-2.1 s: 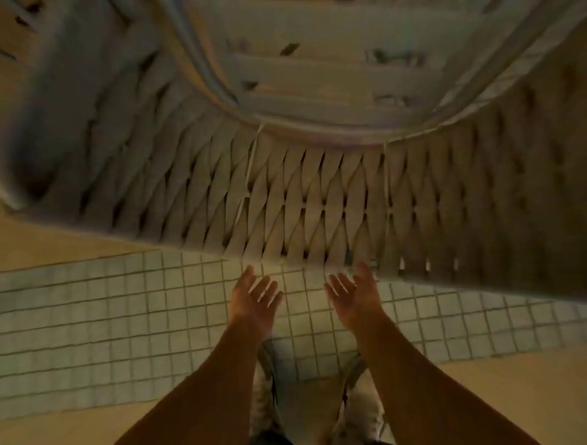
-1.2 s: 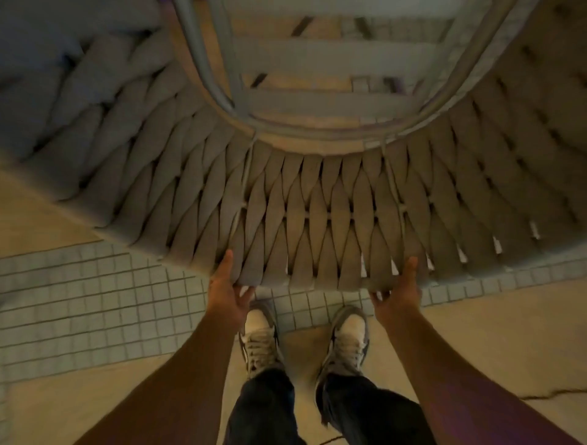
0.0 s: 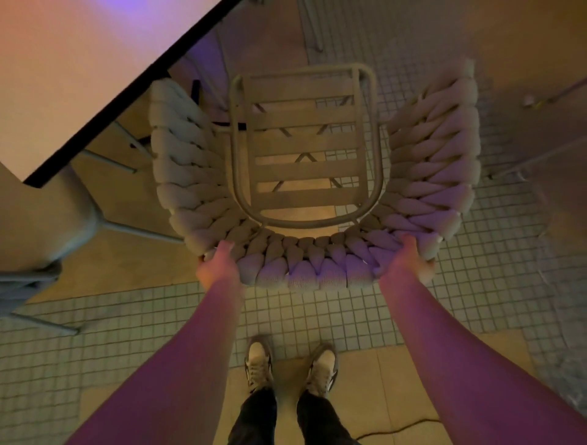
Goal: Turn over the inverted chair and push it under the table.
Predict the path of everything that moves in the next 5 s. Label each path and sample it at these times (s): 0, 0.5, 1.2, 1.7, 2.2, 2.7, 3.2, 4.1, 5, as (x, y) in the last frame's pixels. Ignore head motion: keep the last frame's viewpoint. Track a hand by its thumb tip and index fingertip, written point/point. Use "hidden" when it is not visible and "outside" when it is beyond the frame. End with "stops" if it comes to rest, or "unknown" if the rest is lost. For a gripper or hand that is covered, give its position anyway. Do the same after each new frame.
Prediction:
woven chair with bare slatted seat: (310, 188) (316, 198) (315, 195) (336, 183) (315, 168) (317, 158) (317, 160) (319, 162) (312, 161)
left hand: (232, 240)/(222, 245) (236, 255)/(228, 263) (186, 172)/(161, 148) (207, 207)/(173, 193) (207, 237)/(167, 235) (215, 227)/(174, 228) (216, 220)/(174, 222) (218, 221)/(176, 223) (237, 181)/(196, 177)
right hand: (401, 232)/(406, 236) (412, 234)/(409, 245) (451, 156)/(468, 115) (447, 113)/(453, 73) (395, 69)/(387, 31) (387, 54)/(377, 18) (387, 53)/(375, 16) (386, 50)/(375, 13) (386, 53)/(384, 19)

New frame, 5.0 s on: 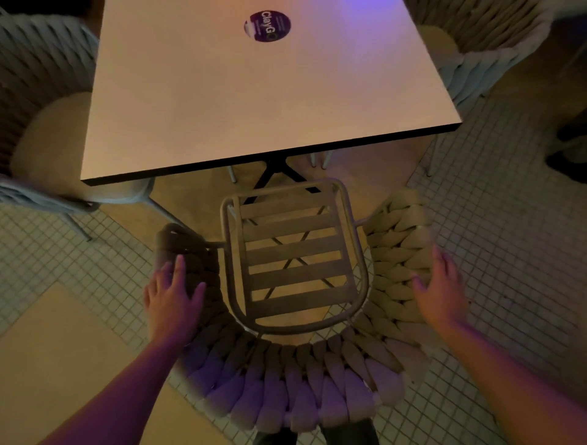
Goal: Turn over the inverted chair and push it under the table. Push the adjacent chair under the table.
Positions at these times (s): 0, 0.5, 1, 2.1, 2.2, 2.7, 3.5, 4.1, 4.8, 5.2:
woven chair with bare slatted seat: (293, 298) (308, 283) stops
woven chair with seat cushion: (468, 46) (468, 46) (468, 46) (468, 46) (468, 46) (466, 11) (492, 22) (488, 32) (489, 27) (501, 16)
left hand: (203, 285)/(180, 259) (384, 275)/(366, 265) (510, 168)/(484, 166) (467, 46)/(445, 69) (458, 49)/(436, 76) (430, 55)/(420, 73) (475, 88)/(464, 101) (469, 102)/(458, 120) (463, 103)/(455, 119) (467, 88)/(459, 109)
right hand: (414, 276)/(436, 248) (509, 273)/(501, 265) outside/(586, 189) outside outside outside outside outside outside outside

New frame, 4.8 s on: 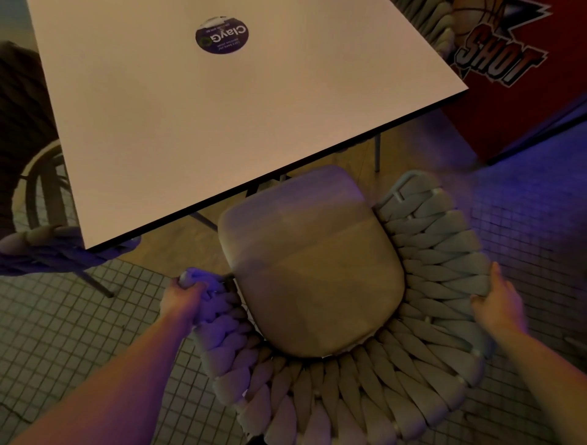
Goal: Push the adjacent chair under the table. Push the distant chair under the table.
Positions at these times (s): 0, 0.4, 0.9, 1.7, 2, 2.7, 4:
woven chair with seat cushion: (335, 298) (335, 303) (273, 315) hidden hidden hidden hidden
left hand: (206, 284)/(196, 284) (206, 276)/(197, 281) (66, 299)/(75, 298) outside outside outside outside
right hand: (473, 299)/(494, 266) (460, 292)/(491, 268) (198, 266)/(220, 248) outside outside outside outside

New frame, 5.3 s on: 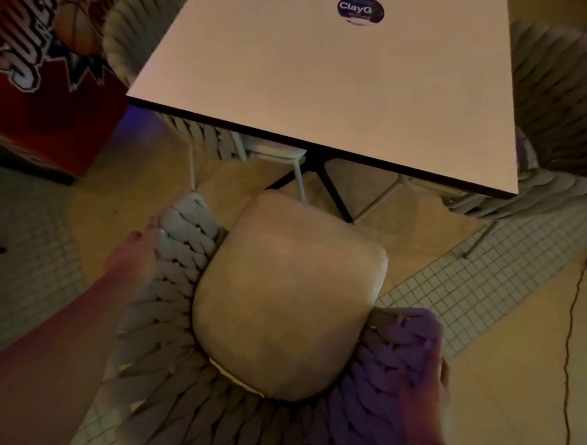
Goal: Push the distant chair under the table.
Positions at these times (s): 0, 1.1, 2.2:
woven chair with seat cushion: (271, 330) (278, 285) (281, 290)
left hand: (159, 254)/(154, 217) (163, 219)/(151, 187) (167, 226)/(155, 196)
right hand: outside/(425, 408) (406, 280)/(431, 236) (409, 282)/(435, 241)

